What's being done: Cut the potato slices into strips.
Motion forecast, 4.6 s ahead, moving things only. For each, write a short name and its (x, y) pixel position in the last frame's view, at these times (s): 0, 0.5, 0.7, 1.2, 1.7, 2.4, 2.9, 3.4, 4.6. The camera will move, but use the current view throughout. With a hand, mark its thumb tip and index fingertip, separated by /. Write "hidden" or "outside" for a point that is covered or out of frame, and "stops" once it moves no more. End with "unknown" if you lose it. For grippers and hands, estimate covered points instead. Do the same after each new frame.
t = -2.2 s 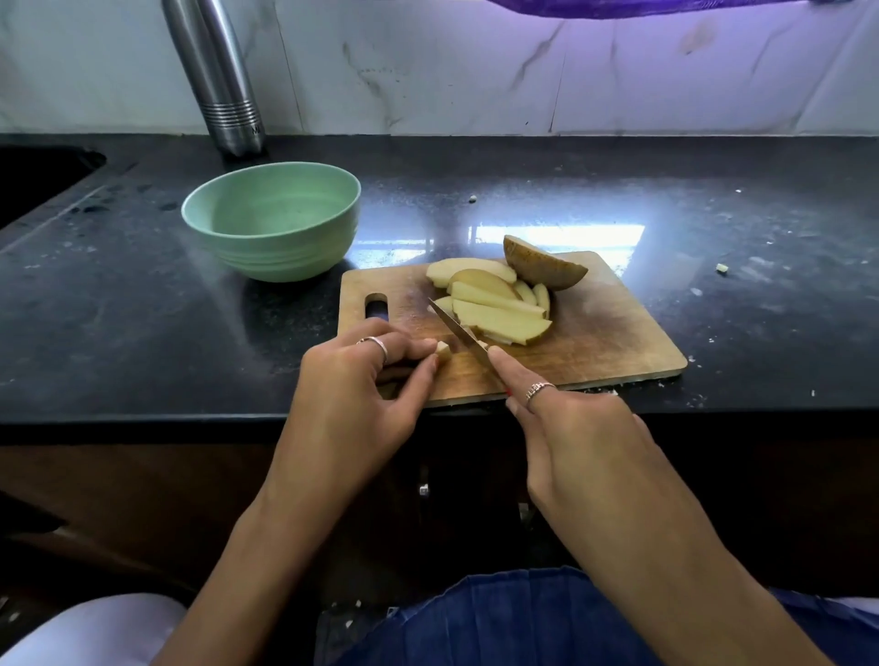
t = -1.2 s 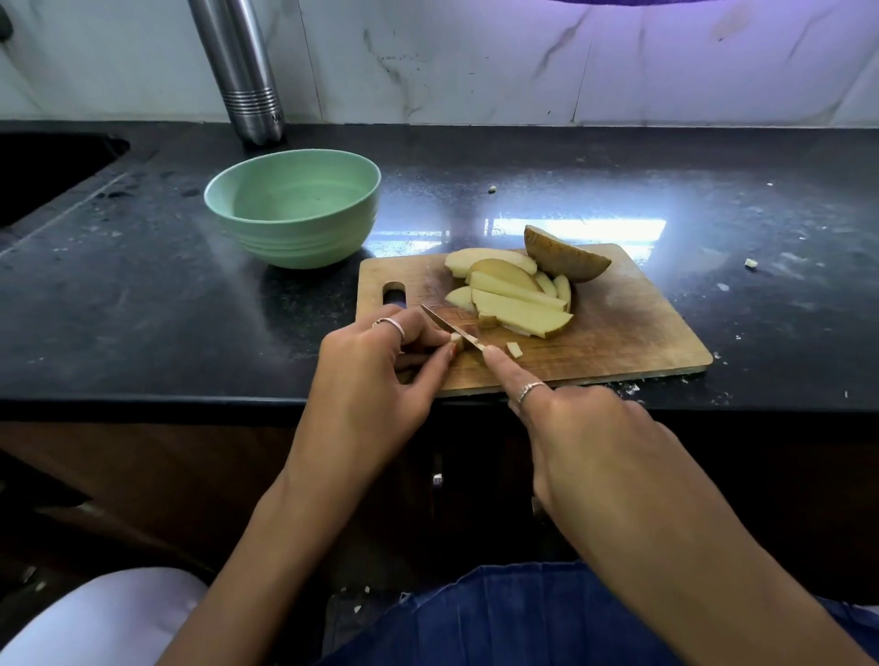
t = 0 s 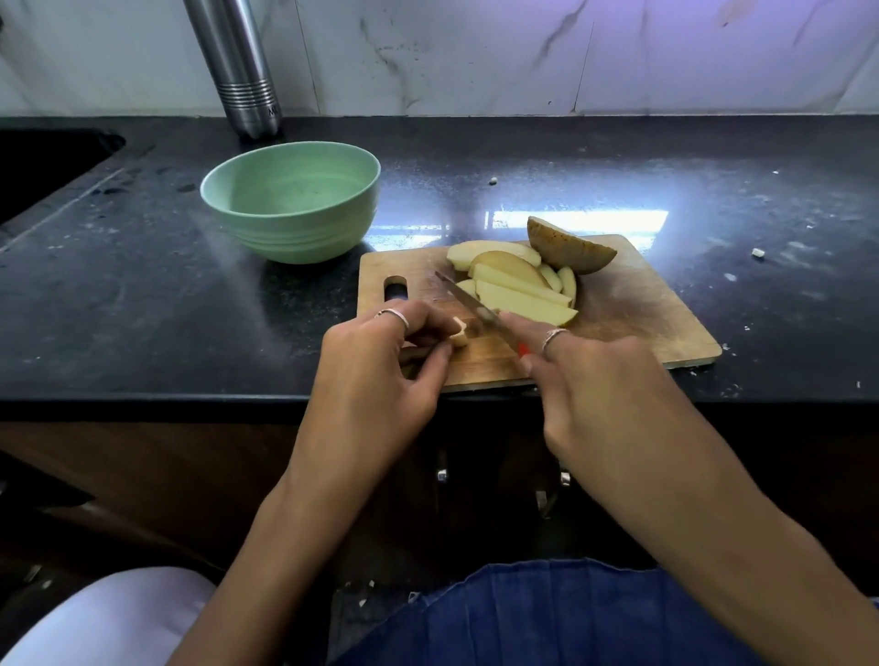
red-handled knife: (505, 334) (510, 346) (512, 351) (517, 364) (579, 343) (655, 361) (654, 366) (675, 379) (554, 316)
left hand: (449, 344)/(462, 329) (451, 340)/(437, 324) (456, 340)/(439, 325) (454, 331)/(445, 324) (460, 323)/(467, 319) (450, 252)/(460, 230) (537, 320)/(515, 250) (573, 334)/(535, 238) (449, 220)/(447, 231)

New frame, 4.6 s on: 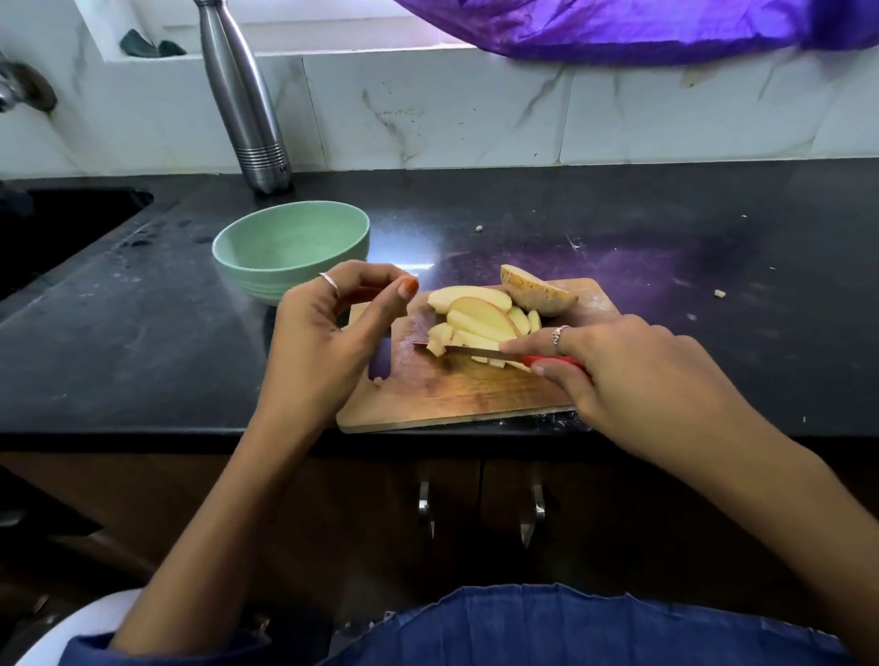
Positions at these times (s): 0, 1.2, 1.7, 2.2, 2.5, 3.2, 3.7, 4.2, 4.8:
red-handled knife: (511, 357) (541, 404) (514, 426) (495, 418) (492, 415) (494, 421) (474, 391) (476, 407) (480, 411)
left hand: (414, 277)/(415, 285) (456, 381)/(443, 362) (441, 376)/(442, 361) (440, 378)/(438, 365) (445, 375)/(441, 367) (436, 380)/(421, 364) (425, 376)/(415, 363) (404, 311)/(401, 301) (377, 314)/(404, 303)
right hand: (523, 343)/(484, 327) (544, 434)/(526, 373) (511, 469)/(503, 420) (502, 466)/(484, 414) (490, 450)/(476, 403) (497, 461)/(488, 403) (477, 429)/(469, 383) (476, 451)/(470, 393) (477, 455)/(471, 398)

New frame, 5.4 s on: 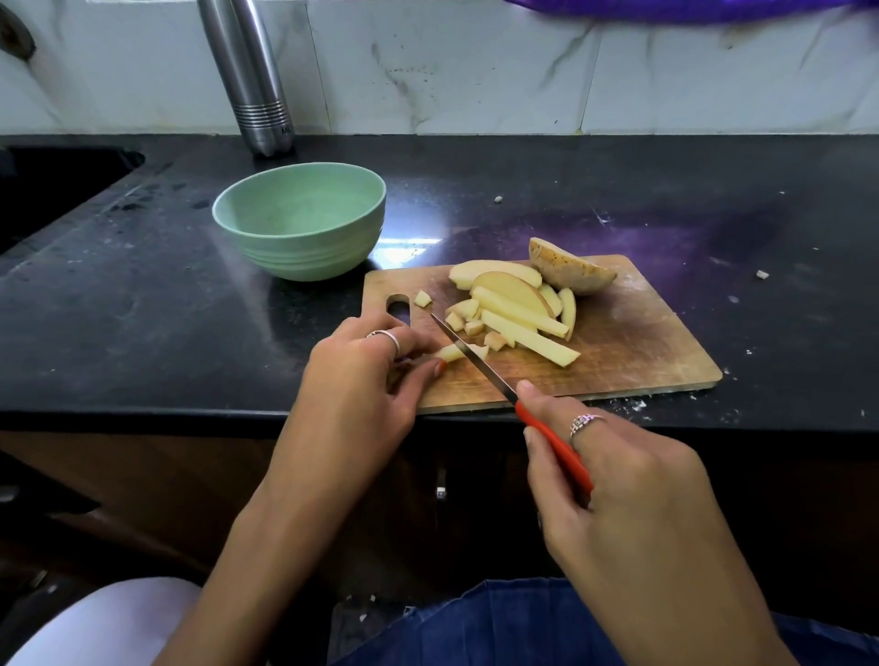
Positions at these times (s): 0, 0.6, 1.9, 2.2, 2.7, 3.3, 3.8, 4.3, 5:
red-handled knife: (514, 400) (508, 382) (502, 387) (492, 389) (493, 376) (489, 365) (487, 383) (487, 368) (480, 359)
right hand: (517, 444)/(511, 381) (513, 435)/(505, 377) (502, 429)/(491, 373) (490, 433)/(481, 381) (494, 419)/(486, 364) (489, 395)/(478, 350) (489, 425)/(474, 377) (485, 405)/(474, 355) (493, 410)/(470, 346)

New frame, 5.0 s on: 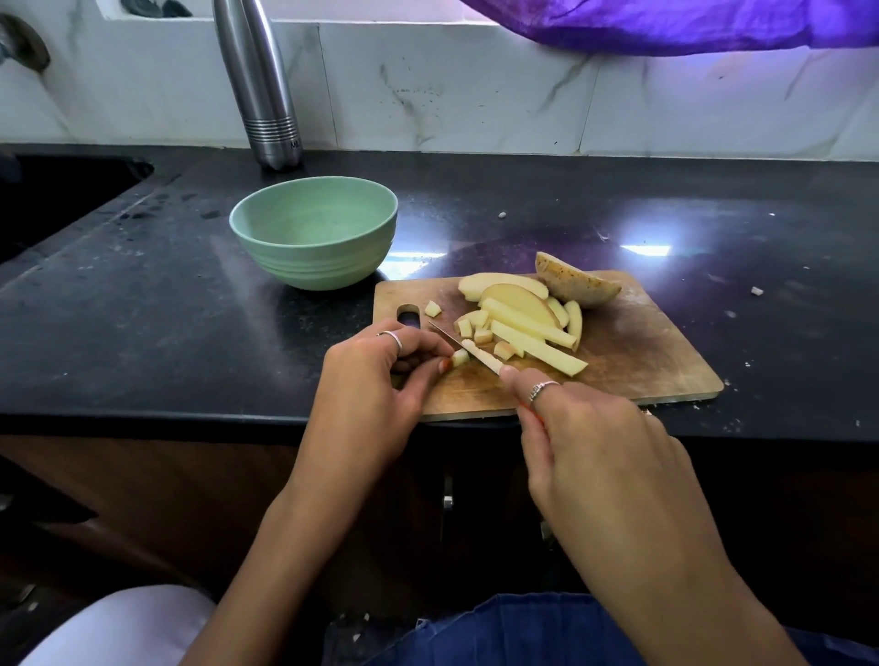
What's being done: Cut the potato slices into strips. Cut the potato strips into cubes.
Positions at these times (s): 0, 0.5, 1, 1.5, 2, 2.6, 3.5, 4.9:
red-handled knife: (492, 368) (504, 384) (482, 374) (542, 389) (637, 404) (736, 343) (766, 340) (739, 409)
long potato strip: (538, 349) (538, 349) (538, 349) (538, 349) (538, 349) (555, 358) (656, 320) (625, 353)
left hand: (445, 362)/(457, 350) (445, 362)/(458, 346) (447, 360)/(455, 352) (456, 350)/(463, 341) (460, 334)/(470, 316) (548, 362)/(562, 345) (642, 311)/(677, 254) (638, 354)/(624, 339)
right hand: (505, 417)/(482, 355) (508, 419)/(490, 375) (486, 407)/(466, 346) (553, 393)/(525, 350) (658, 414)/(616, 399) (749, 373)/(724, 337) (781, 357)/(757, 319) (763, 453)/(735, 405)

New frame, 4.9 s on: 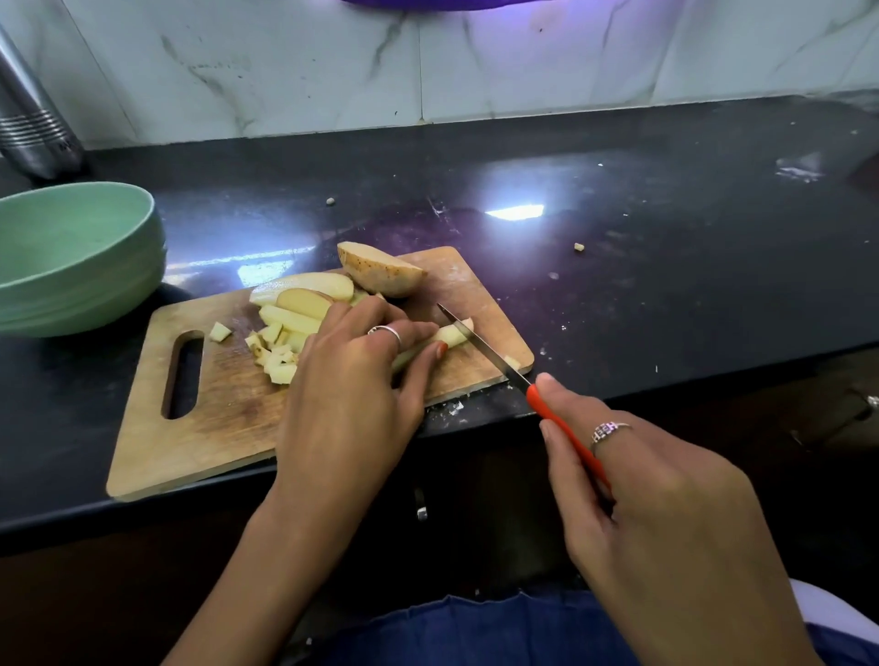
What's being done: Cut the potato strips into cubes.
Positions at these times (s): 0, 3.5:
red-handled knife: (527, 389) (480, 370)
long potato strip: (439, 339) (424, 349)
left hand: (441, 341)/(435, 324) (415, 354)/(411, 341)
right hand: (546, 435)/(529, 382) (502, 449)/(491, 395)

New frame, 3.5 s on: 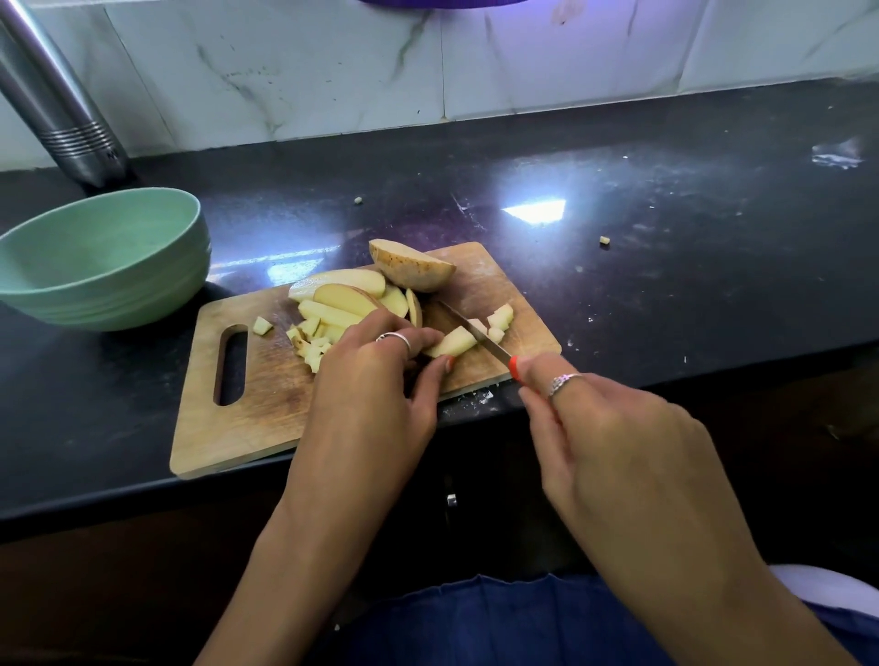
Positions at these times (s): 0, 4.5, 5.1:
red-handled knife: (510, 361) (491, 384) (584, 379)
left hand: (446, 346)/(442, 334) (438, 351)/(437, 349) (431, 335)/(444, 318)
right hand: (532, 437)/(521, 385) (498, 433)/(497, 412) (604, 399)/(590, 388)

